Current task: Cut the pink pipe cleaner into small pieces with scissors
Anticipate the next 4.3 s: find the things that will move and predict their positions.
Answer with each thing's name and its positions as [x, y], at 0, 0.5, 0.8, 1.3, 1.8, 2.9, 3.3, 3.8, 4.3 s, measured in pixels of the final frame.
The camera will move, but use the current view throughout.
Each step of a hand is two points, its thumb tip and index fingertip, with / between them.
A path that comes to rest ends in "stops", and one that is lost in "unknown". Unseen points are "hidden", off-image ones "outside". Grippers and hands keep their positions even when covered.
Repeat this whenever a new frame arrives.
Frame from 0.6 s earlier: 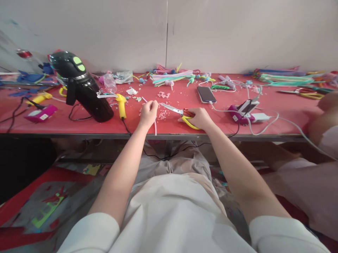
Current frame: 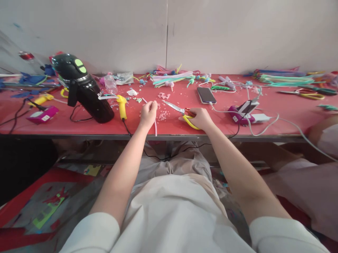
yellow-handled scissors: [185, 113] [186, 112] [188, 109] [194, 108] stops
small pink pipe cleaner piece: [157, 103] [144, 106] hidden hidden hidden hidden hidden hidden hidden
left hand: [157, 99]/[153, 111] [144, 106]/[141, 111] [154, 94]/[150, 96] [164, 93]/[162, 91] [163, 96]/[162, 95] [165, 98]/[163, 96] [165, 94]/[162, 92] [162, 95]/[160, 93] [165, 95]/[163, 93]
right hand: [178, 118]/[192, 119] [179, 117]/[192, 117] [182, 114]/[193, 116] [187, 112]/[199, 115] stops

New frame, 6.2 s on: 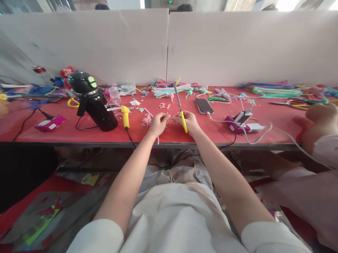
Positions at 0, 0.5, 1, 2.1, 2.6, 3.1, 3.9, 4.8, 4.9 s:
yellow-handled scissors: hidden [181, 111] [180, 110] [184, 123] stops
small pink pipe cleaner piece: [170, 115] [171, 116] [170, 116] [162, 112] stops
left hand: [171, 116]/[169, 115] [171, 116]/[169, 116] [171, 117]/[170, 117] [161, 111]/[161, 113] [161, 111]/[161, 113] [161, 111]/[161, 113] [161, 111]/[160, 113] [161, 110]/[160, 116] [161, 110]/[160, 116]

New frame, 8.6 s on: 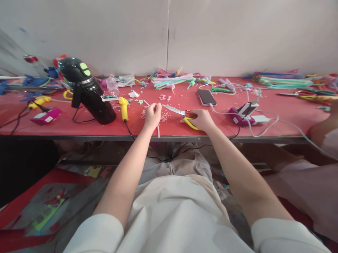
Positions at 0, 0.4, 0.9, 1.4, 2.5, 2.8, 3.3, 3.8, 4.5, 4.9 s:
small pink pipe cleaner piece: [162, 104] [160, 104] [161, 104] [160, 104] [160, 104] [161, 104] [160, 105] [160, 105] [144, 104] [145, 109]
left hand: [161, 102]/[160, 109] [160, 101]/[159, 109] [160, 101]/[156, 112] [161, 99]/[156, 112] [161, 100]/[156, 112] [161, 100]/[158, 111] [161, 102]/[160, 108] [161, 103]/[160, 107] [147, 105]/[148, 110] [142, 109]/[145, 113]

